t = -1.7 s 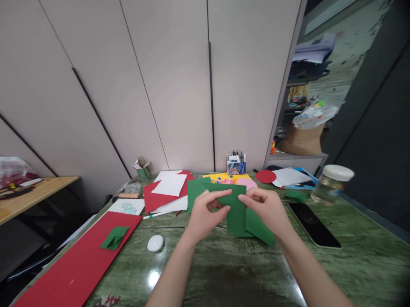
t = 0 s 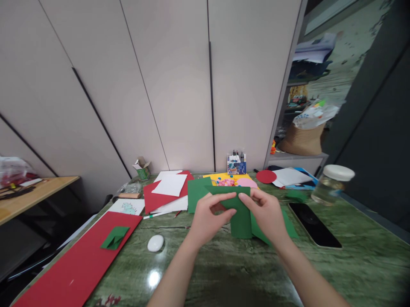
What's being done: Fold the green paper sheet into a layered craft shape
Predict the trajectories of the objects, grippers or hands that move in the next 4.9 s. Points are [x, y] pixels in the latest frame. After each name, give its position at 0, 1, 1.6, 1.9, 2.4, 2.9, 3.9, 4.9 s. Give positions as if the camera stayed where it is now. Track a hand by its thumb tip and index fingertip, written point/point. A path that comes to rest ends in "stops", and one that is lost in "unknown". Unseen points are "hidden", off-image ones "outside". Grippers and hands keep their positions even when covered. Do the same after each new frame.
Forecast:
green folded paper sheet: [238, 207] [235, 206] [231, 201] [230, 199] [226, 197] [223, 195] [217, 191] [217, 189]
left hand: [234, 211]/[235, 195] [231, 208]/[231, 191] [228, 203]/[226, 186] [226, 202]/[224, 184] [224, 200]/[221, 183] [220, 197]/[216, 180] [216, 194]/[211, 178] [221, 195]/[208, 172]
right hand: [240, 194]/[253, 208] [241, 195]/[248, 205] [238, 199]/[244, 210] [236, 201]/[242, 210] [234, 203]/[241, 213] [231, 205]/[238, 214] [228, 207]/[234, 210] [229, 205]/[236, 217]

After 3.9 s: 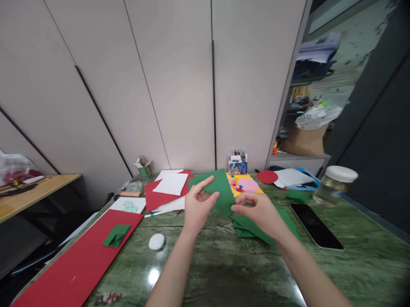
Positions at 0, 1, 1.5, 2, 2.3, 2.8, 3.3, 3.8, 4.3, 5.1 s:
green folded paper sheet: [220, 190] [220, 188] [213, 186] [212, 186] [210, 185] [213, 186] [225, 192] [230, 193] [238, 201] [240, 206]
left hand: [218, 193]/[213, 177] [224, 194]/[211, 171] [227, 200]/[224, 183] [230, 199]/[219, 178] [228, 197]/[216, 177] [232, 201]/[220, 177] [236, 213]/[234, 186] [236, 218]/[234, 187] [236, 226]/[239, 191] [238, 232]/[237, 188]
right hand: [231, 206]/[236, 209] [231, 204]/[239, 216] [230, 207]/[238, 219] [229, 208]/[235, 221] [228, 214]/[235, 218] [234, 205]/[240, 220] [236, 203]/[245, 217] [240, 200]/[248, 217] [250, 195]/[253, 215] [254, 192]/[259, 210]

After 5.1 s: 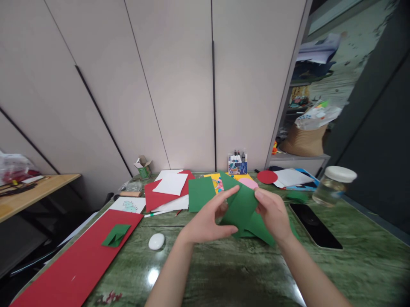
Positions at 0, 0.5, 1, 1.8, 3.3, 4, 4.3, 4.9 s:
green folded paper sheet: [240, 206] [237, 212] [235, 212] [233, 208] [220, 193] [227, 194] [228, 195] [236, 201]
left hand: [237, 232]/[237, 187] [231, 206]/[227, 182] [234, 209]/[223, 179] [231, 205]/[230, 190] [226, 197]/[216, 175] [231, 203]/[220, 176] [231, 205]/[225, 181] [234, 211]/[239, 197]
right hand: [254, 192]/[259, 210] [250, 195]/[259, 213] [248, 196]/[258, 214] [247, 191]/[252, 212] [230, 209]/[241, 223] [235, 203]/[244, 219] [236, 200]/[245, 214] [245, 197]/[255, 189]

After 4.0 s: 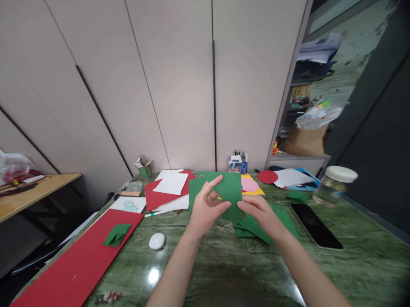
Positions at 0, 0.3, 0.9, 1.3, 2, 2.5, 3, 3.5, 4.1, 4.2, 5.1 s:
green folded paper sheet: [228, 194] [229, 194] [236, 201] [235, 201] [233, 192] [235, 194] [235, 194] [234, 196] [233, 194] [233, 194] [231, 188]
left hand: [231, 203]/[221, 176] [231, 205]/[226, 181] [235, 211]/[240, 197] [234, 212]/[239, 194] [225, 198]/[225, 189] [224, 198]/[227, 194] [224, 198]/[227, 194] [228, 208]/[236, 200] [228, 208]/[233, 189] [228, 208]/[233, 189] [230, 208]/[231, 183]
right hand: [236, 202]/[245, 219] [236, 200]/[245, 214] [245, 197]/[256, 188] [248, 192]/[251, 179] [249, 190]/[254, 205] [248, 188]/[252, 198] [248, 187]/[253, 199] [245, 190]/[249, 200] [247, 192]/[253, 205] [246, 191]/[253, 204] [232, 202]/[234, 207]

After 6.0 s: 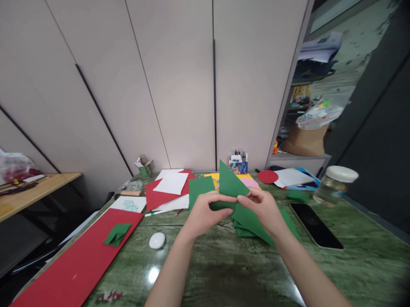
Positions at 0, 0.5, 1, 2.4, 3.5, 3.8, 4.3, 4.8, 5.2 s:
left hand: [232, 210]/[237, 202] [233, 212]/[237, 202] [233, 212]/[236, 202] [236, 218]/[239, 198] [231, 204]/[234, 193] [231, 203]/[234, 191] stops
right hand: [237, 197]/[243, 205] [242, 192]/[250, 203] [246, 189]/[251, 201] [247, 195]/[248, 216] [240, 200]/[249, 219] [238, 200]/[242, 221] stops

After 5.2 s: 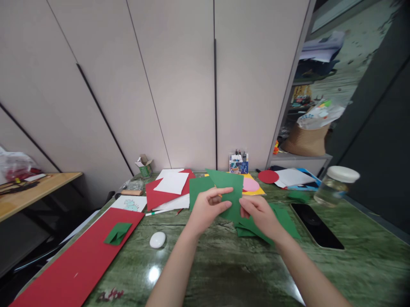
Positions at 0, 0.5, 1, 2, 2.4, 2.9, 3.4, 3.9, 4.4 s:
green folded paper sheet: [229, 192] [227, 191] [223, 189] [220, 185] [221, 185] [218, 183] [217, 184] [224, 187] [226, 189]
left hand: [232, 204]/[233, 190] [231, 202]/[232, 188] [227, 199]/[228, 185] [227, 199]/[226, 185] [228, 198]/[226, 184] [226, 196]/[223, 182] [226, 196]/[223, 181] [230, 201]/[230, 186] [229, 205]/[230, 188]
right hand: [239, 199]/[243, 219] [237, 202]/[243, 220] [234, 203]/[237, 224] [238, 198]/[239, 218] [234, 204]/[235, 222] [235, 202]/[233, 219] [233, 204]/[229, 224] [235, 198]/[239, 220] [245, 191]/[238, 194]

